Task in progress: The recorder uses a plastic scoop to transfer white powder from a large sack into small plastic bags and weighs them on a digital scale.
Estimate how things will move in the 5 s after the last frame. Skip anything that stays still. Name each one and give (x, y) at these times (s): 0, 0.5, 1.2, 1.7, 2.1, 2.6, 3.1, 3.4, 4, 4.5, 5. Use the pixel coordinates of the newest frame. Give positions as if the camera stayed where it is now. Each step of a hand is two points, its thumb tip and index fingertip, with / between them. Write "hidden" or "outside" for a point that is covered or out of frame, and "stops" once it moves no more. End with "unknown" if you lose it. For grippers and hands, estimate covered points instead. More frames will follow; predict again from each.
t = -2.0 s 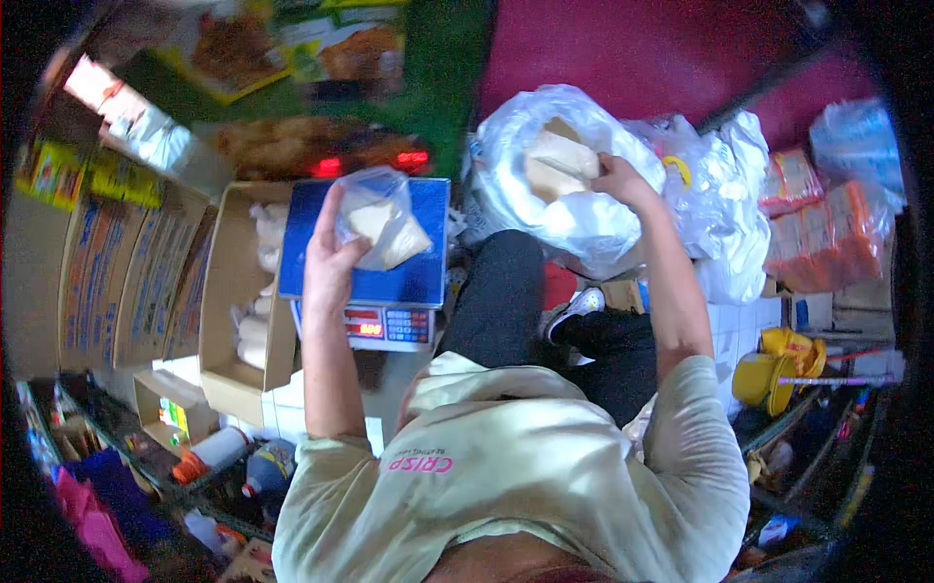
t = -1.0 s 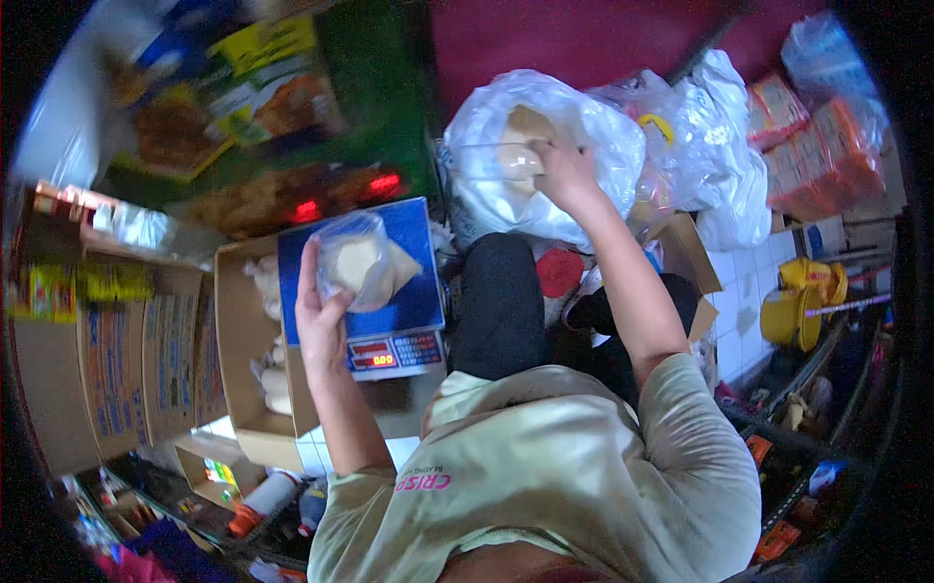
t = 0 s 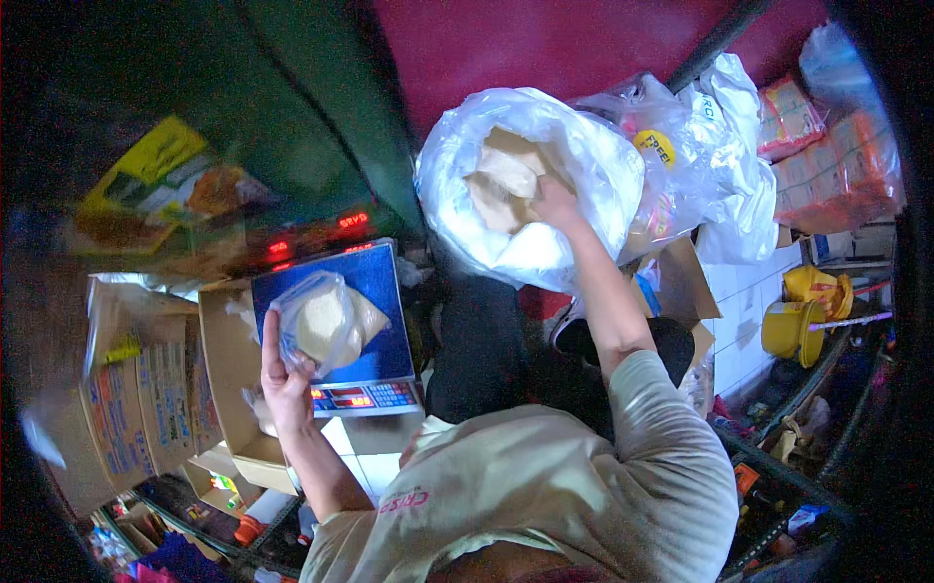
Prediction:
clear plastic scoop: (511, 172) (516, 171) (295, 334) (481, 177) (517, 172) (520, 172) (523, 172) (529, 169) (303, 321) (397, 211) (512, 173)
small clear plastic bag of white powder: (330, 322) (323, 331) (316, 351) (312, 331) (318, 324) (321, 322) (323, 326) (318, 337) (316, 356) (306, 350) (319, 331)
left hand: (309, 361)/(273, 312) (315, 356)/(283, 296) (305, 361)/(270, 302) (286, 348)/(251, 298) (291, 349)/(254, 306) (280, 360)/(248, 326) (290, 363)/(262, 324) (305, 366)/(274, 310) (308, 370)/(269, 306) (290, 370)/(248, 305) (283, 370)/(270, 325)
right hand: (530, 202)/(538, 186) (546, 211)/(552, 187) (299, 302)/(296, 283) (519, 194)/(494, 153) (551, 187)/(547, 168) (494, 193)/(496, 187) (551, 201)/(552, 182) (562, 209)/(559, 187) (315, 288)/(306, 278) (462, 209)/(431, 168) (559, 186)/(553, 164)

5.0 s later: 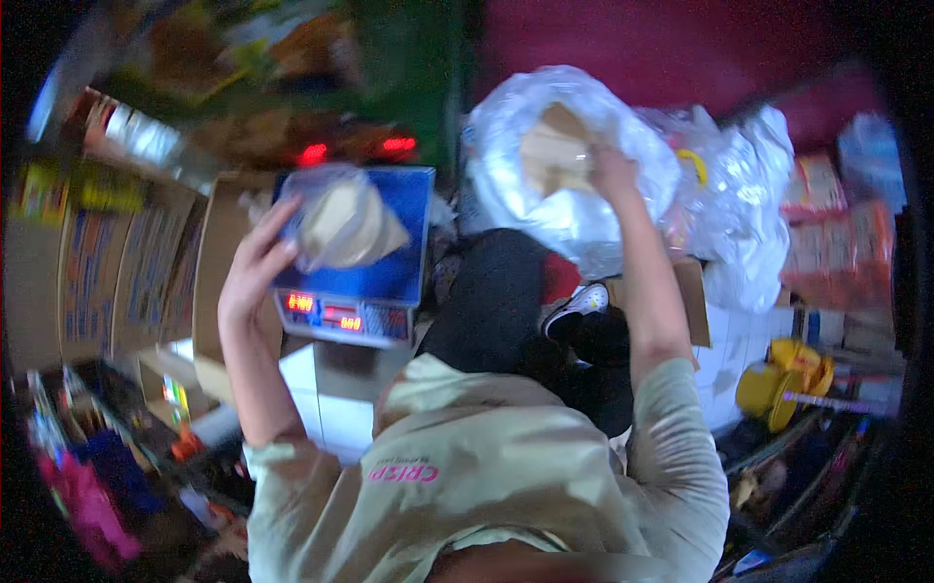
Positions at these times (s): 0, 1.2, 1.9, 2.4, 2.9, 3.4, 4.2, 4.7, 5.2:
clear plastic scoop: (562, 150) (567, 143) (346, 187) (544, 155) (560, 169) (542, 172) (372, 173) (501, 131) (581, 158)
left hand: (298, 246)/(297, 202) (320, 243)/(314, 186) (319, 242)/(306, 177) (292, 218)/(283, 166) (293, 238)/(289, 195) (291, 240)/(276, 193) (315, 233)/(299, 168) (290, 224)/(264, 166) (271, 214)/(271, 171)
right hand: (601, 176)/(600, 155) (598, 179)/(594, 159) (370, 162)/(363, 149) (559, 195)/(559, 160) (596, 175)/(594, 168) (562, 180)/(563, 177) (432, 163)/(415, 130) (553, 154)/(541, 112) (608, 191)/(614, 156)

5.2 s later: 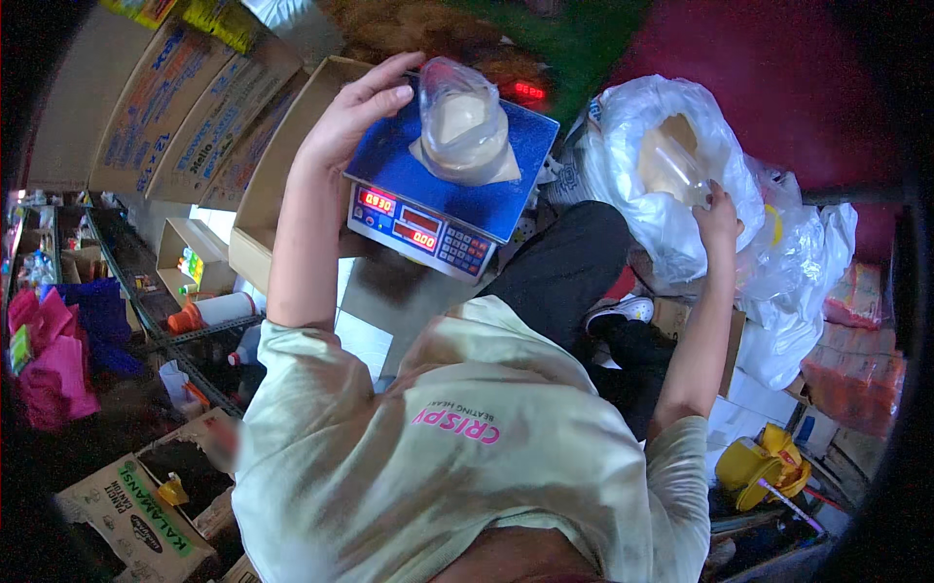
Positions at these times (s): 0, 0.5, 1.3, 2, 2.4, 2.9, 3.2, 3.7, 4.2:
clear plastic scoop: (682, 171) (664, 161) (688, 167) (452, 103) (655, 129) (673, 162) (657, 154) stops
left hand: (408, 93)/(413, 58) (400, 113)/(398, 82) (431, 101)/(437, 76) (434, 112)/(442, 64) (444, 84)/(437, 42) (400, 76)/(391, 48) (407, 108)/(420, 81) (409, 121)/(411, 89) (421, 120)/(420, 87)
right hand: (696, 209)/(710, 180) (679, 181)/(680, 176) (690, 207)/(697, 193) (504, 74)/(491, 52) (678, 161)/(684, 121) (684, 194)/(696, 170) (677, 185)/(683, 166) (664, 181)/(668, 179) (671, 194)/(677, 185)

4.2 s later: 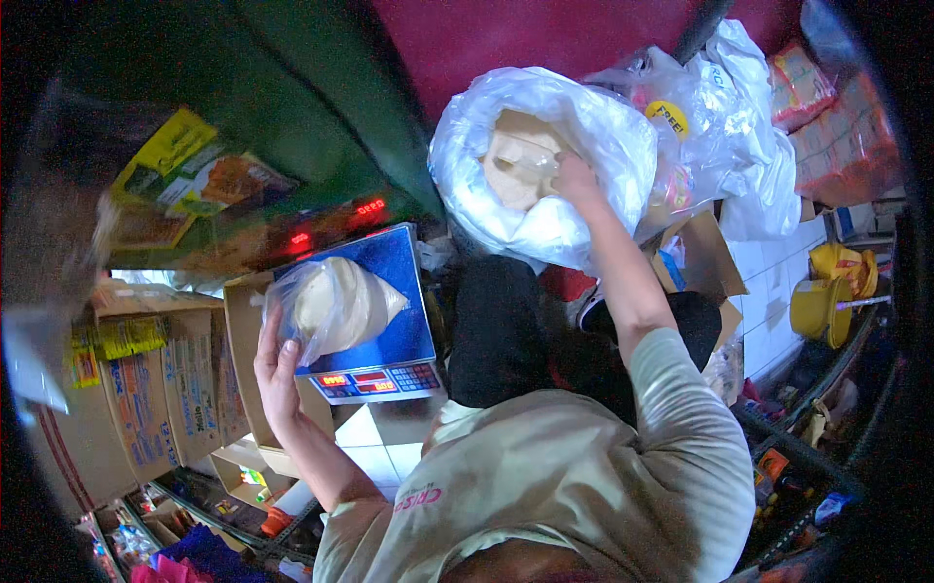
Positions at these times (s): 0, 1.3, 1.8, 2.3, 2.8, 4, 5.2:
clear plastic scoop: (525, 157) (540, 160) (551, 158) (547, 160) (542, 199) stops
small clear plastic bag of white powder: (334, 306) (324, 313) (324, 313) (324, 313) (324, 311) (289, 361) (314, 318)
left hand: (294, 340)/(279, 306) (263, 335)/(244, 299) (253, 326)/(236, 293) (248, 301)/(241, 273) (298, 267)/(299, 262) (223, 322)/(228, 309) (228, 325)/(236, 299)
right hand: (559, 175)/(560, 161) (583, 162)/(565, 123) (589, 171)/(581, 142) (574, 179)/(575, 145) (354, 333)/(347, 313) (327, 323)/(334, 309) (358, 329)/(337, 234)

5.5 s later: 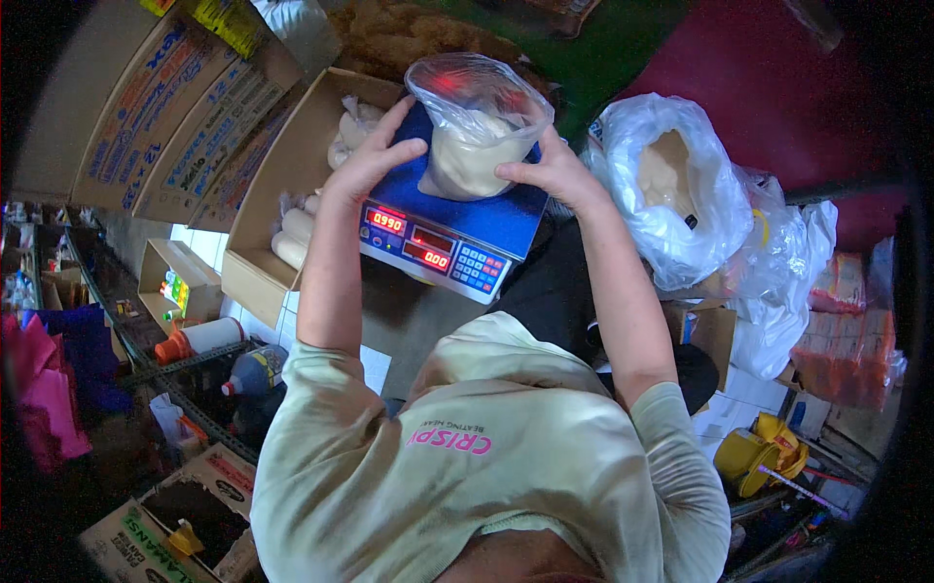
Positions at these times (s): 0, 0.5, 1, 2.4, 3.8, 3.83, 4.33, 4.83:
small clear plastic bag of white powder: (474, 137) (472, 146) (446, 153) (475, 170) (621, 308) (617, 311) (635, 318) (611, 315)
left hand: (423, 143)/(409, 101) (440, 100)/(441, 96) (405, 88)/(416, 86) (465, 110)/(464, 97) (582, 295)/(598, 247) (575, 299)/(595, 256) (593, 295)/(620, 280) (597, 275)/(614, 254)
right hand: (496, 176)/(528, 95) (496, 139)/(493, 123) (471, 145)/(493, 145) (471, 144)/(474, 109) (521, 324)/(526, 311) (513, 342)/(516, 329) (557, 339)/(531, 318) (575, 248)/(569, 225)

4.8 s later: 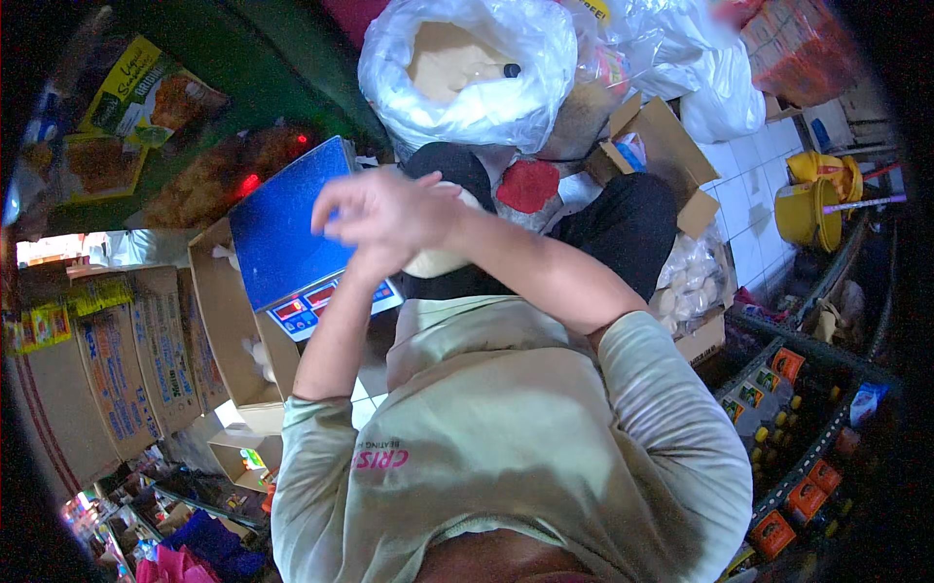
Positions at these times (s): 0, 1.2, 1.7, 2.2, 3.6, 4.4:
small clear plastic bag of white powder: (441, 245) (449, 237) (441, 230) (431, 227) (411, 220) (433, 225)
left hand: (429, 214)/(435, 180) (461, 218)/(457, 193) (454, 211)/(431, 175) (449, 249)/(426, 185) (434, 197)/(434, 166) (449, 211)/(448, 166)
right hand: (335, 240)/(321, 227) (455, 270)/(408, 175) (374, 153)/(388, 167) (362, 351)/(371, 329) (330, 148)/(339, 142) (385, 170)/(386, 167)

